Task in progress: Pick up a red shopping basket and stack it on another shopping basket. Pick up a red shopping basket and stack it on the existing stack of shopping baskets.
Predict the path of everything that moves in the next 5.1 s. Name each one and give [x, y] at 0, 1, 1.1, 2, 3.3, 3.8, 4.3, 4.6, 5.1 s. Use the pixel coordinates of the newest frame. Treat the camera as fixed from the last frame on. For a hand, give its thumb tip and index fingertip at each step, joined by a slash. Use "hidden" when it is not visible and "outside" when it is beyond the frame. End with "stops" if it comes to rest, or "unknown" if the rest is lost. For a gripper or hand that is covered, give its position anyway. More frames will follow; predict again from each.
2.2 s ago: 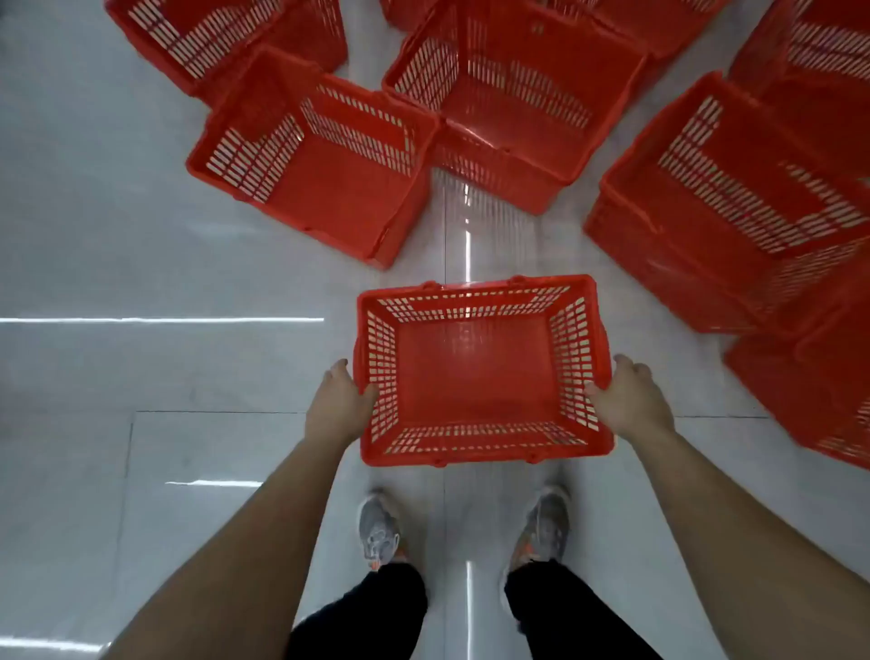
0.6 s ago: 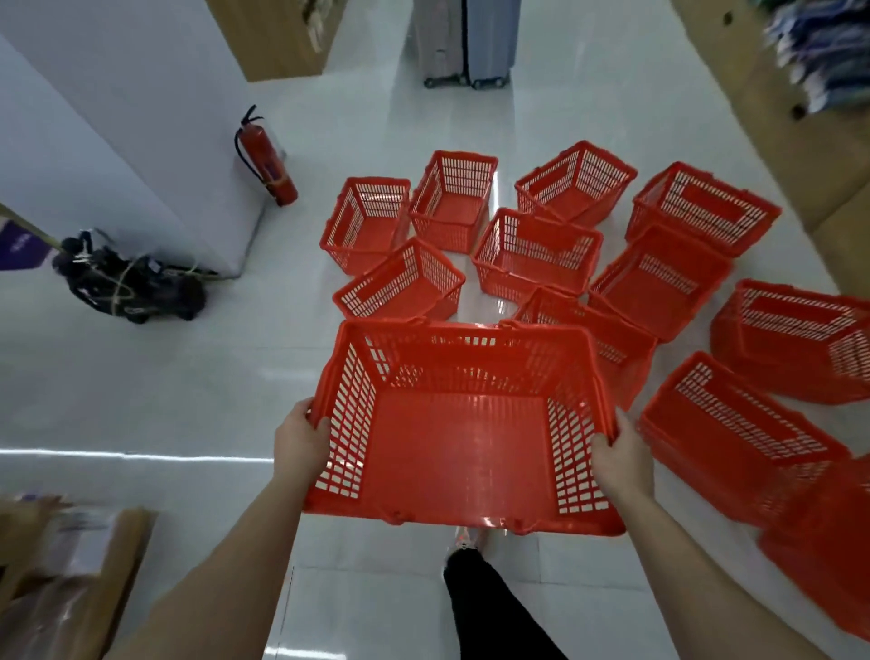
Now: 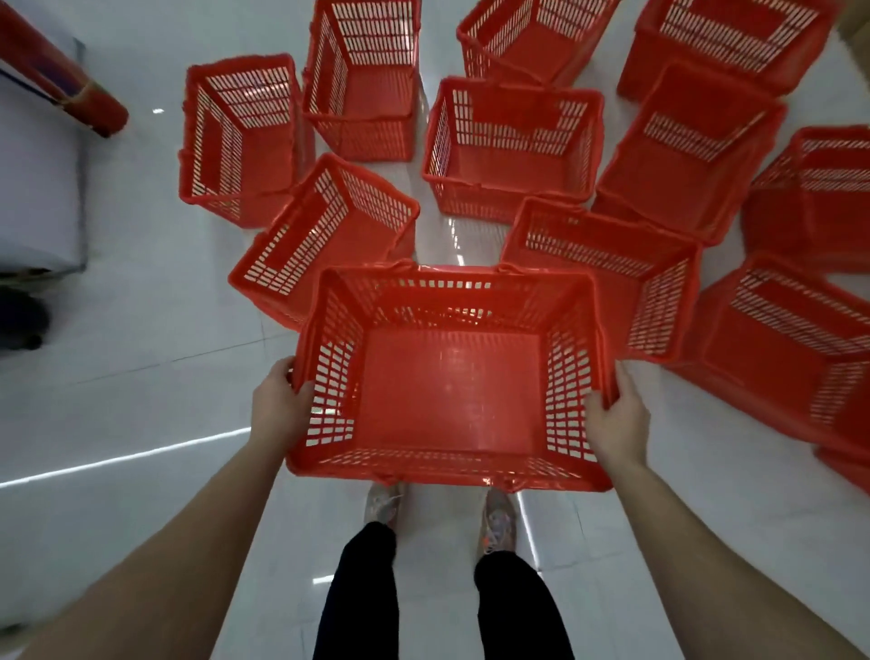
red shopping basket: [786, 348] [786, 348] [786, 348] [786, 348] [835, 361] outside outside outside [567, 475]
left hand: [311, 380]/[299, 360] [435, 371]/[421, 351] [509, 368]/[492, 338] outside [741, 314]/[730, 301] outside outside outside [295, 494]/[270, 475]
right hand: [598, 395]/[609, 357] [613, 431]/[644, 418] [711, 438]/[747, 420] outside outside outside outside outside [775, 390]/[753, 354]

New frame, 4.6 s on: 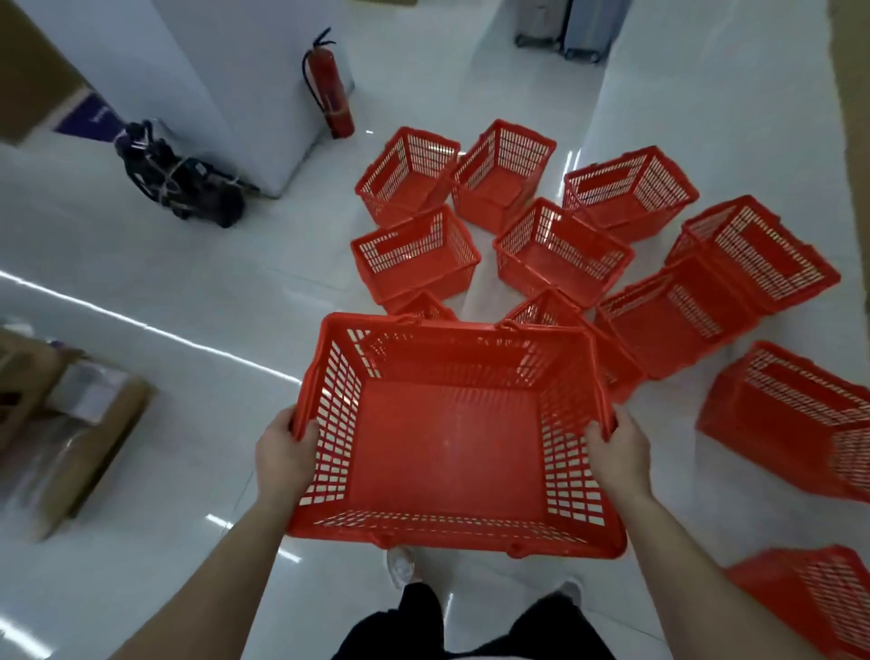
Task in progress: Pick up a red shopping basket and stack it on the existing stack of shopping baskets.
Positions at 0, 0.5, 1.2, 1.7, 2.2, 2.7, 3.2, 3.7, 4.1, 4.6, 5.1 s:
red shopping basket: [455, 433] [434, 333] [432, 333] [435, 340] [456, 331] stops
red shopping basket: [809, 599] [809, 599] [809, 599] [809, 599] [809, 599] [809, 599] [809, 599] [809, 599] [801, 640] [869, 624] [738, 509]
left hand: [312, 417]/[306, 407] [341, 296]/[336, 290] [377, 301]/[378, 294] [395, 324]/[388, 310] [508, 348]/[514, 336] [802, 585]/[819, 536] outside outside [808, 606]/[794, 590] [851, 552]/[861, 543] [669, 496]/[665, 459]
right hand: [595, 426]/[594, 409] [541, 367]/[546, 355] [485, 381]/[495, 370] [464, 398]/[481, 401] [574, 444]/[612, 458] outside outside outside outside outside outside

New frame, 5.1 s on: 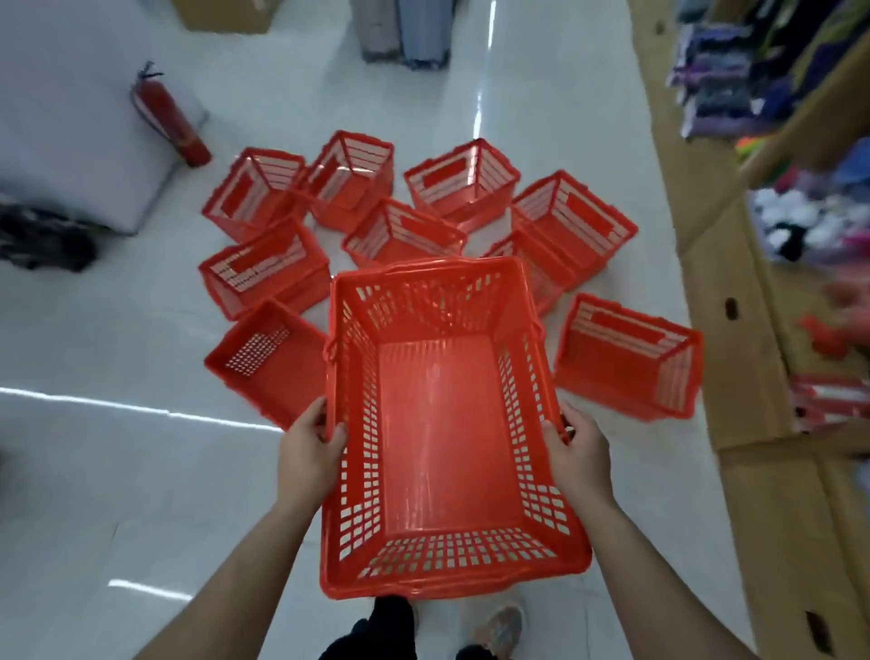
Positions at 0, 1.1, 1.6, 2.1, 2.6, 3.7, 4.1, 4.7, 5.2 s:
red shopping basket: [449, 429] [266, 329] [283, 361] [276, 369] [276, 369] [276, 369] hidden hidden hidden
red shopping basket: [408, 334] [408, 334] [408, 334] [408, 334] [416, 341] [389, 305] [295, 340] [277, 371] [281, 373]
left hand: [343, 424]/[335, 393] [202, 348]/[196, 345] [250, 386]/[240, 382] [306, 339]/[296, 332] [370, 312]/[362, 301] [296, 262]/[290, 255] [177, 315]/[170, 309] [172, 306]/[173, 299] [182, 299]/[185, 292]
right hand: [546, 422]/[547, 400] [288, 283]/[285, 279] [317, 334]/[317, 327] [394, 327]/[405, 324] [449, 370]/[466, 371] [457, 291]/[471, 277] [356, 305]/[360, 287] [295, 368]/[308, 353] [294, 368]/[306, 354]

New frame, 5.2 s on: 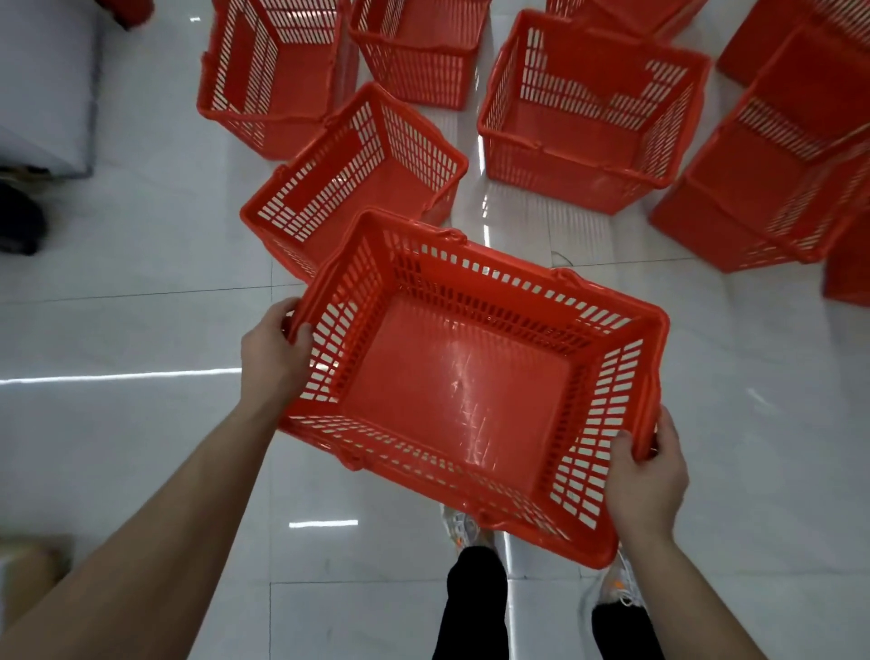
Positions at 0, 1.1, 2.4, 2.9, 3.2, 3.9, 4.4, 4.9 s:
red shopping basket: [469, 385] [407, 385] stops
red shopping basket: [850, 265] [850, 265] [850, 265] [850, 265] [850, 265] outside outside outside
left hand: [306, 319]/[300, 299] [451, 402]/[413, 360] outside outside outside outside outside unknown
right hand: [628, 434]/[644, 399] [616, 448]/[643, 428] outside outside outside outside outside unknown

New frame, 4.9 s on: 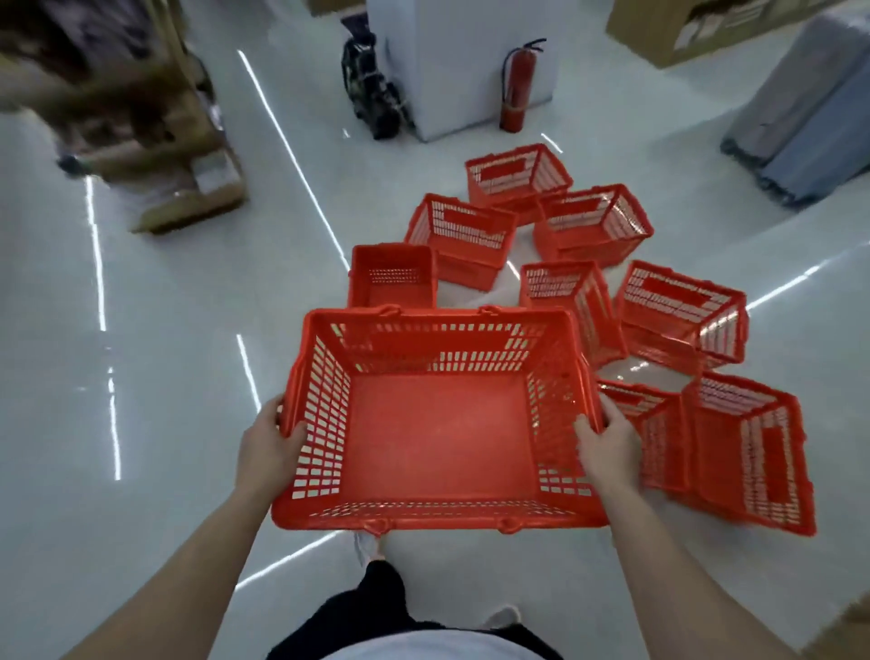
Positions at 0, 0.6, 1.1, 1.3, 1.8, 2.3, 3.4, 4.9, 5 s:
red shopping basket: [442, 418] [349, 329] [361, 271] [376, 271] [386, 282] [389, 305] [396, 307] stops
left hand: [304, 420]/[290, 396] [199, 300]/[186, 288] [260, 194]/[252, 185] [299, 179]/[295, 170] [372, 186]/[378, 181] [380, 231]/[390, 223] [429, 290]/[462, 281] [624, 377]/[596, 365] [611, 388]/[582, 378]
right hand: [579, 419]/[586, 396] [427, 288]/[439, 276] [428, 242]/[440, 233] [434, 262]/[445, 261] [386, 298]/[398, 307] [369, 321]/[383, 331] [421, 425]/[458, 459] [744, 433]/[749, 435] [726, 436]/[730, 437]

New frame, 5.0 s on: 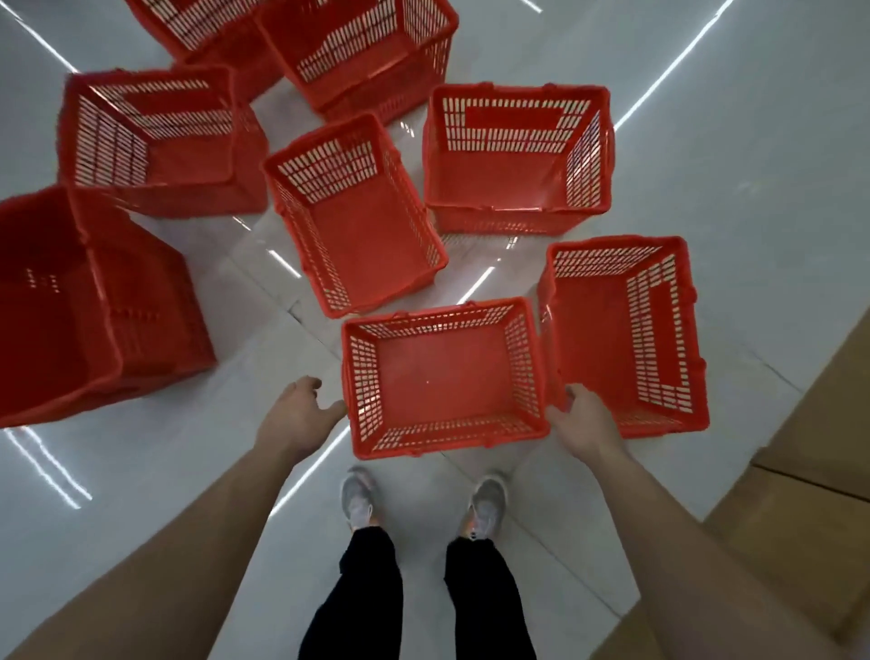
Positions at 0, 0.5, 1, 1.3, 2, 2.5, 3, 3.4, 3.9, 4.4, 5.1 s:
red shopping basket: [443, 378] [444, 377] [362, 436] [167, 505] outside outside outside outside [16, 280] stops
left hand: [349, 399]/[314, 384] [364, 393]/[344, 383] [227, 453]/[209, 442] outside outside outside outside outside outside outside [292, 179]/[311, 112]
right hand: [544, 411]/[558, 398] [522, 383]/[549, 359] [483, 411]/[498, 382] [310, 407]/[321, 374] outside outside outside outside outside outside/[5, 5] [574, 416]/[640, 426]

